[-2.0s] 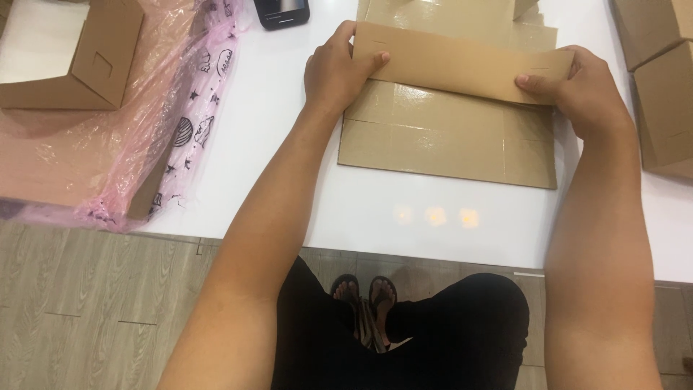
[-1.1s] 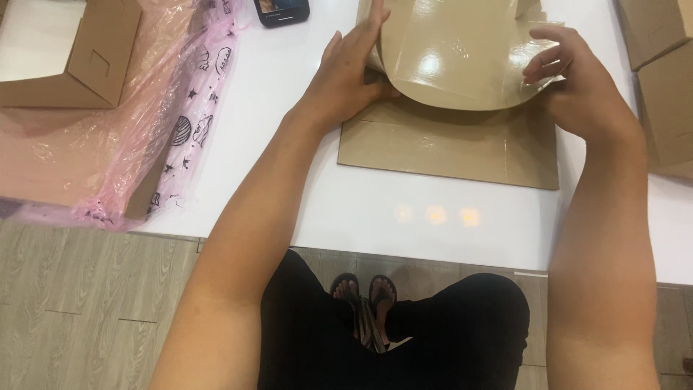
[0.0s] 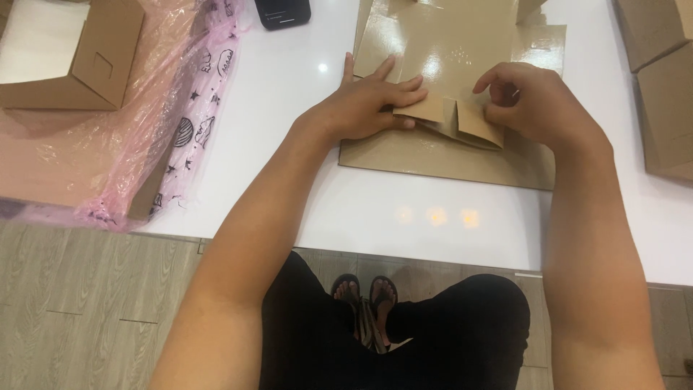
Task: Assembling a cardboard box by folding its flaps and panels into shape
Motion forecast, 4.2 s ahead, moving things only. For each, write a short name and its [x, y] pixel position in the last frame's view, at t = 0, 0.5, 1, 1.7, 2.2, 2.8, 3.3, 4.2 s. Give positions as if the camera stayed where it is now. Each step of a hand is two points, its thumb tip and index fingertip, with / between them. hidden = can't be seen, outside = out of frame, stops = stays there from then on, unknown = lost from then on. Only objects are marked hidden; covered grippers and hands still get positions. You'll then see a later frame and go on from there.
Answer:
brown cardboard box blank: [460, 63] [459, 51] [454, 55] [451, 53] [448, 53] [450, 55] [452, 57] [456, 57]
left hand: [413, 122]/[429, 95] [417, 71]/[390, 86] [403, 79]/[407, 52] [406, 57]/[400, 20] [407, 43]/[388, 1] [390, 38]/outside [391, 39]/[371, 13] [394, 39]/[394, 18]
right hand: [498, 112]/[480, 101] [480, 116]/[481, 95] [485, 100]/[485, 71] [489, 77]/[494, 62] [486, 69]/[482, 54] [530, 55]/[546, 25] [521, 54]/[547, 22] [526, 55]/[517, 25]

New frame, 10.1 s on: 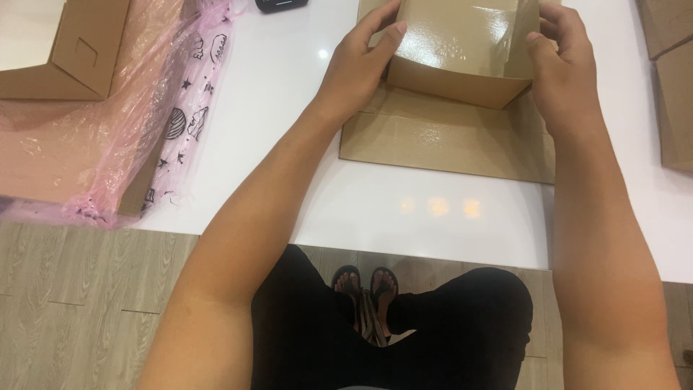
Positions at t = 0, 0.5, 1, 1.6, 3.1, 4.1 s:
brown cardboard box blank: [463, 44] [464, 44] [463, 44] [463, 45] [464, 45] [477, 34]
left hand: [400, 22]/[405, 1] [401, 23]/[403, 0] [400, 24]/[404, 1] [401, 23]/[404, 2] [402, 22]/[407, 1] [408, 35]/outside
right hand: [537, 40]/[525, 8] [536, 40]/[526, 7] [535, 39]/[527, 8] [537, 41]/[525, 8] [537, 40]/[523, 9] [562, 55]/outside

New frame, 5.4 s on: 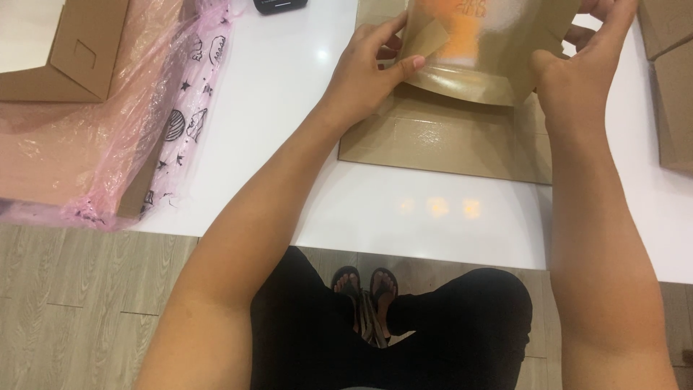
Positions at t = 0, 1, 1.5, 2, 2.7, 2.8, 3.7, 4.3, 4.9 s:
right hand: [550, 66]/outside [553, 65]/outside [555, 64]/outside [557, 64]/[574, 2] [553, 65]/outside [553, 63]/outside [554, 65]/outside stops

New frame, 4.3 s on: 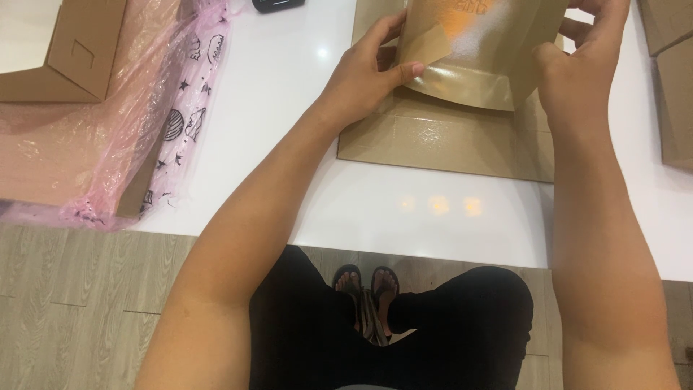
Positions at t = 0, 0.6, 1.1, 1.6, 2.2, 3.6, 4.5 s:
brown cardboard box blank: [475, 46] [475, 45] [477, 45] [494, 35] [489, 44] [494, 30] [504, 34]
left hand: [422, 66]/[408, 12] [423, 61]/[409, 11] [419, 73]/[415, 19] [418, 70]/[434, 60] [410, 26]/[396, 13] [410, 54]/[403, 25] [424, 60]/[414, 32]
right hand: [552, 61]/outside [554, 60]/outside [556, 37]/outside [440, 79]/[445, 46] [412, 112]/[421, 109] [425, 78]/[437, 75] [428, 73]/[441, 79]

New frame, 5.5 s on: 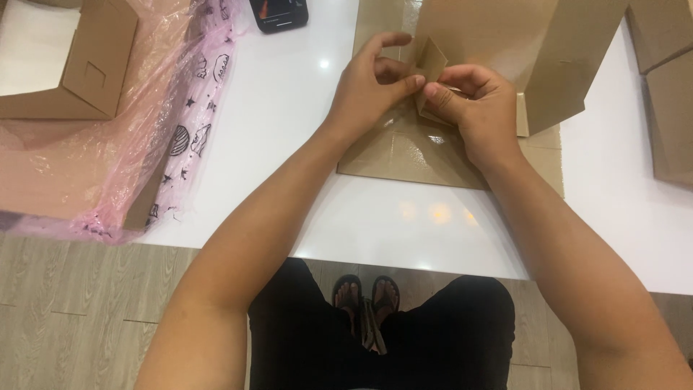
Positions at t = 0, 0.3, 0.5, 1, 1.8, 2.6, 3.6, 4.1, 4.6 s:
brown cardboard box blank: [500, 54] [499, 55] [501, 56] [503, 56] [502, 57] [500, 58] [450, 34] [447, 38] [448, 43]
left hand: [422, 81]/[408, 42] [425, 72]/[408, 46] [428, 77]/[419, 50] [420, 66]/[404, 53] [444, 92]/[433, 83] [441, 89]/[421, 29] [389, 51]/outside [387, 59]/outside [382, 61]/[386, 0]
right hand: [427, 88]/[440, 81] [425, 84]/[437, 83] [427, 84]/[438, 86] [424, 87]/[430, 84] [436, 88]/[445, 74] [436, 86]/[440, 62] [523, 52]/[552, 17] [497, 50]/[498, 47] [516, 43]/[547, 30]

